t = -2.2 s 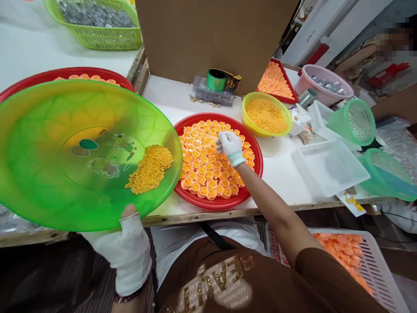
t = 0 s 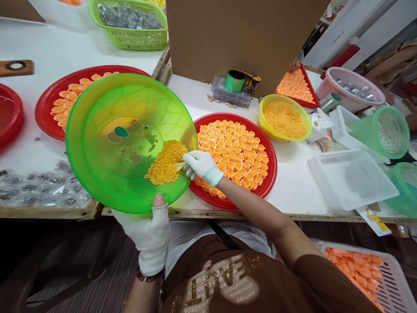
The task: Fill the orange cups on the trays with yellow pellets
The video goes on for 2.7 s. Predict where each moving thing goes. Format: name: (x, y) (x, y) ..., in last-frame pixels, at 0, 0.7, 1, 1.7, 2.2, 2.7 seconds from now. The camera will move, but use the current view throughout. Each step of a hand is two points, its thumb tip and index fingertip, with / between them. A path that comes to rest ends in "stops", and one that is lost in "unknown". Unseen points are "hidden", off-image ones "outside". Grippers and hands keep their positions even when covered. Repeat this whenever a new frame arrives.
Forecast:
large green plastic basin: (132, 143) (116, 145) (125, 143) (92, 153) (93, 147) (122, 144)
small white plastic spoon: (179, 166) (210, 141) (197, 154) (206, 144) (195, 146) (170, 171)
left hand: (166, 196)/(122, 188) (161, 196)/(117, 187) (167, 197)/(121, 190) (141, 197)/(98, 193) (150, 201)/(95, 195) (160, 198)/(114, 192)
right hand: (183, 157)/(183, 163) (214, 141)/(214, 146) (199, 148)/(199, 155) (211, 137)/(210, 141) (202, 141)/(200, 148) (179, 159)/(179, 164)

